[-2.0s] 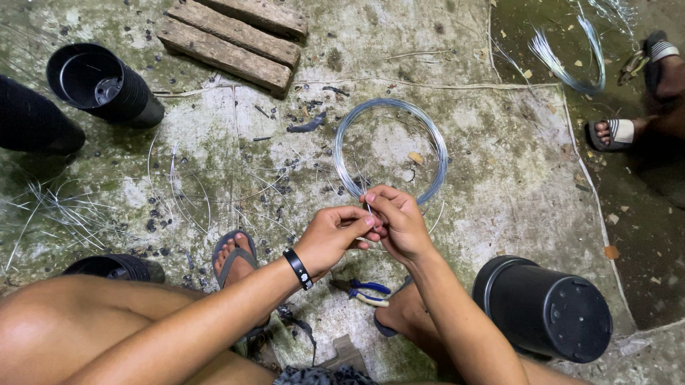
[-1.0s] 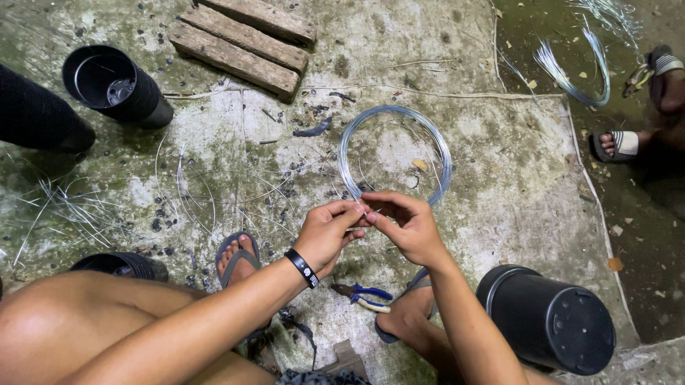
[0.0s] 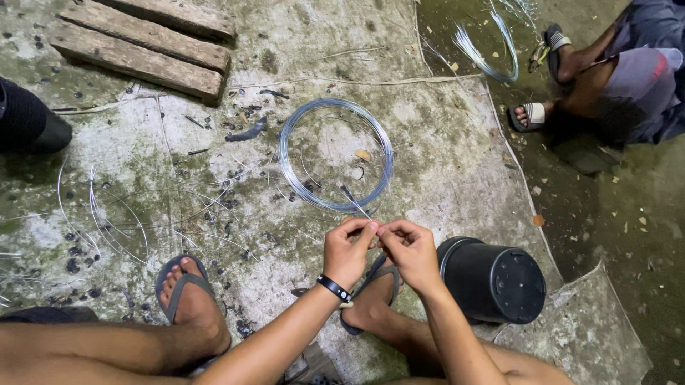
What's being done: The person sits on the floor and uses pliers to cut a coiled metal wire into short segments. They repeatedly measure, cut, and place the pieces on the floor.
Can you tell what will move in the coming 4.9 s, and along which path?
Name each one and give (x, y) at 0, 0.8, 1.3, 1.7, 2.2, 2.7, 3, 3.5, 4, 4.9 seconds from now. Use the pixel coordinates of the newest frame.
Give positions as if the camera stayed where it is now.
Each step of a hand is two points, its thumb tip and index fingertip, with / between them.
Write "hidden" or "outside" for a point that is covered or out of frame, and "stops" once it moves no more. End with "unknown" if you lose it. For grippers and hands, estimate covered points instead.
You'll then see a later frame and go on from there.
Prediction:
thin silver wire strand: (366, 214) (363, 218) (365, 221) (357, 220) (349, 217) (347, 218) (349, 221) (349, 223) (339, 222) (343, 223)
left hand: (374, 226)/(377, 226) (361, 219)/(366, 220) (366, 226)/(370, 228) (355, 215)/(360, 215) (348, 209)/(355, 211) (344, 213)/(350, 214) (348, 220)/(353, 220) (347, 227)/(353, 225) (336, 213)/(341, 215) (338, 212)/(344, 212)
right hand: (381, 231)/(376, 235) (374, 255)/(373, 258) (371, 246)/(367, 243) (366, 251)/(365, 251) (363, 268)/(362, 268) (356, 279)/(355, 279) (354, 272)/(354, 271) (352, 259)/(351, 258) (342, 281)/(342, 282) (346, 265)/(346, 263)

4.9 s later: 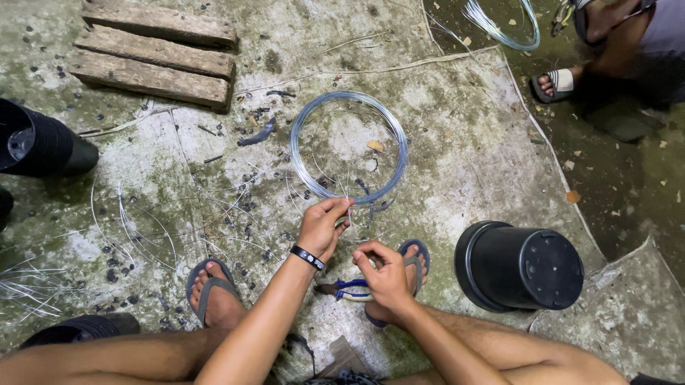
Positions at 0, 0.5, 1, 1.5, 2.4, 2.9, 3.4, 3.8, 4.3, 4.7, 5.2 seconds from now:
blue and cream handled pliers: (344, 290) (344, 290) (344, 290) (344, 290) (344, 290) (344, 290) (344, 290) (344, 290) (336, 297) (374, 286) (373, 221)
thin silver wire strand: (350, 214) (351, 219) (347, 216) (341, 211) (333, 206) (336, 200) (344, 187) (346, 189) (342, 191) (337, 186) (354, 202)
left hand: (345, 203)/(351, 203) (342, 199)/(347, 200) (335, 190)/(342, 190) (331, 182)/(337, 181) (325, 175)/(331, 174) (330, 178)/(334, 179) (337, 180)/(337, 182) (338, 185)/(341, 187) (337, 192)/(338, 195) (328, 193)/(330, 197) (348, 205)/(349, 210)
right hand: (356, 255)/(355, 254) (360, 263)/(359, 263) (361, 271)/(359, 273) (357, 280)/(355, 282) (354, 288)/(356, 291) (355, 288)/(356, 288) (351, 270)/(352, 264) (357, 315)/(359, 283) (351, 304)/(343, 285) (385, 292)/(376, 292) (388, 249)/(378, 235)

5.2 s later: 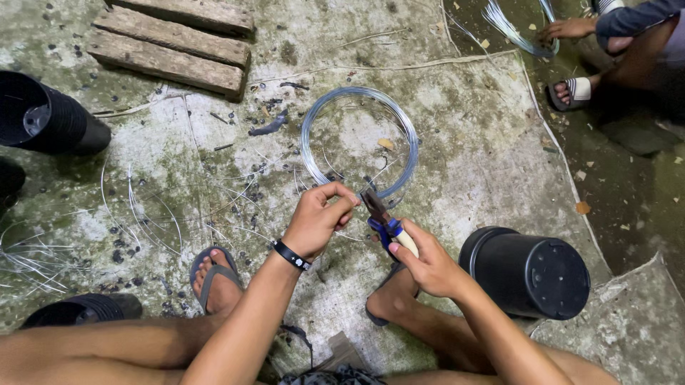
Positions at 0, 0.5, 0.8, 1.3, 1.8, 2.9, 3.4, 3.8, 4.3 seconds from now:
blue and cream handled pliers: (389, 224) (388, 218) (389, 219) (386, 221) (388, 227) (375, 299) (388, 237) (392, 233) (389, 227)
thin silver wire strand: (361, 197) (365, 204) (368, 207) (368, 208) (366, 208) (362, 204) (366, 206) (368, 206) (371, 211)
left hand: (354, 200)/(355, 205) (359, 206)/(361, 210) (361, 209)/(363, 211) (363, 208)/(366, 210) (361, 209)/(363, 212) (357, 205)/(359, 209) (359, 208)/(361, 212) (363, 211)/(365, 215) (368, 216)/(369, 219)
right hand: (392, 246)/(382, 232) (391, 239)/(389, 230) (390, 240)/(390, 231) (391, 239)/(384, 228) (401, 246)/(389, 227) (371, 304)/(374, 303) (392, 251)/(388, 248) (393, 248)/(399, 245) (392, 244)/(399, 243)

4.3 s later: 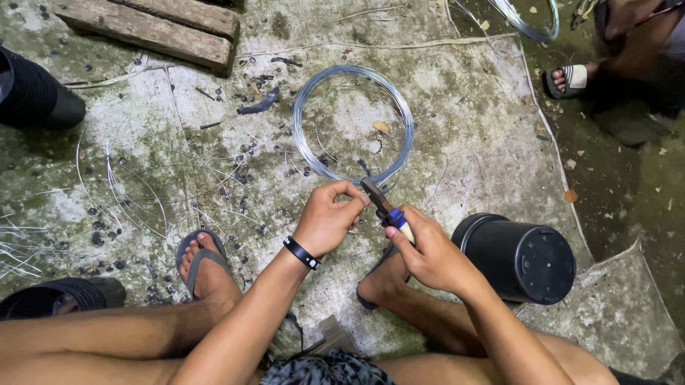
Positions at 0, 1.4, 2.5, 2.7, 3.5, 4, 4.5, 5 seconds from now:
blue and cream handled pliers: (392, 215) (388, 212) (402, 213) (409, 213) (429, 229) (438, 253) hidden (155, 216)
thin silver wire strand: (367, 197) (369, 198) (355, 188) (335, 169) (349, 183) (364, 204) (348, 145) (199, 84)
left hand: (364, 201)/(364, 205) (365, 202)/(366, 205) (349, 184)/(351, 188) (332, 169)/(332, 176) (352, 184)/(348, 184) (365, 208)/(361, 214) (353, 163)/(344, 169) (203, 117)/(201, 113)
right hand: (389, 231)/(395, 230) (388, 228)/(396, 228) (392, 227)/(402, 230) (391, 226)/(402, 230) (386, 234)/(395, 231) (378, 249)/(388, 240) (358, 216)/(362, 205) (220, 162)/(232, 153)

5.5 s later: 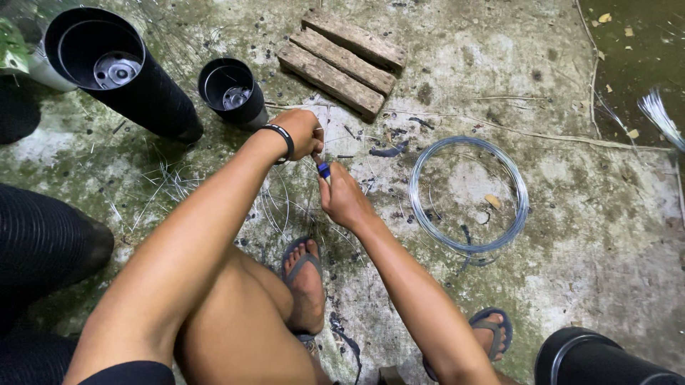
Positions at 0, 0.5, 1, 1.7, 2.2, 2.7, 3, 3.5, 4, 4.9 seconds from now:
blue and cream handled pliers: (323, 170) (361, 207) (572, 243) (423, 328) (418, 331) stops
thin silver wire strand: (320, 128) (335, 125) (413, 215) (416, 214) (405, 204) (436, 252) (482, 236) (454, 218) (436, 221) (437, 220)
left hand: (317, 149)/(318, 148) (338, 136)/(336, 135) (409, 213)/(408, 214) (415, 211)/(413, 212) (398, 197)/(395, 205) (426, 236)/(427, 230) (429, 192)/(432, 208) (448, 209)/(456, 215) (442, 186)/(447, 192) (447, 179)/(457, 179)
right hand: (321, 180)/(329, 174) (358, 216)/(362, 213) (486, 237)/(485, 221) (397, 306)/(404, 295) (512, 289)/(508, 296) (458, 268)/(433, 256) (489, 254)/(482, 231) (442, 255)/(448, 235) (423, 255)/(419, 250) (427, 253)/(427, 246)

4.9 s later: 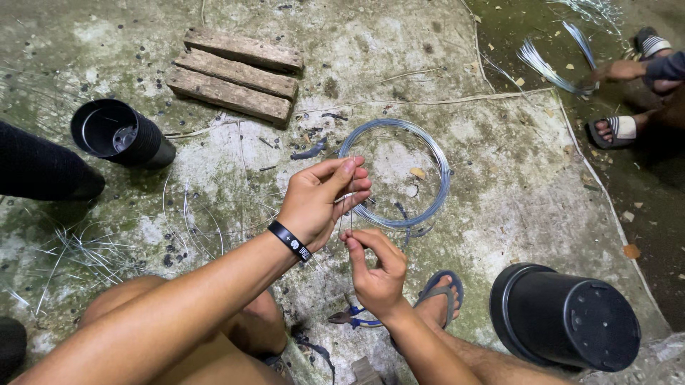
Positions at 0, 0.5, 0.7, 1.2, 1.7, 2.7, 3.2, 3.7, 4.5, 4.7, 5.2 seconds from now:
thin silver wire strand: (351, 205) (353, 209) (352, 209) (351, 208) (355, 210) (364, 202) (358, 196) (340, 186) (335, 182) (338, 177) (368, 172)
left hand: (348, 164)/(361, 162) (352, 166)/(368, 163) (353, 165)/(368, 164) (352, 166)/(364, 167) (348, 161)/(361, 163) (356, 164)/(351, 147) (347, 154)/(343, 147) (319, 128)/(314, 124) (303, 120)/(301, 119) (303, 120)/(305, 116) (381, 221)/(379, 217)
right hand: (350, 239)/(348, 233) (352, 242)/(348, 235) (351, 241)/(348, 234) (352, 244)/(344, 233) (359, 245)/(350, 237) (372, 239)/(364, 238) (370, 242)/(362, 238) (366, 242)/(359, 240) (369, 241)/(362, 240) (373, 238)/(365, 238) (388, 225)/(378, 225)

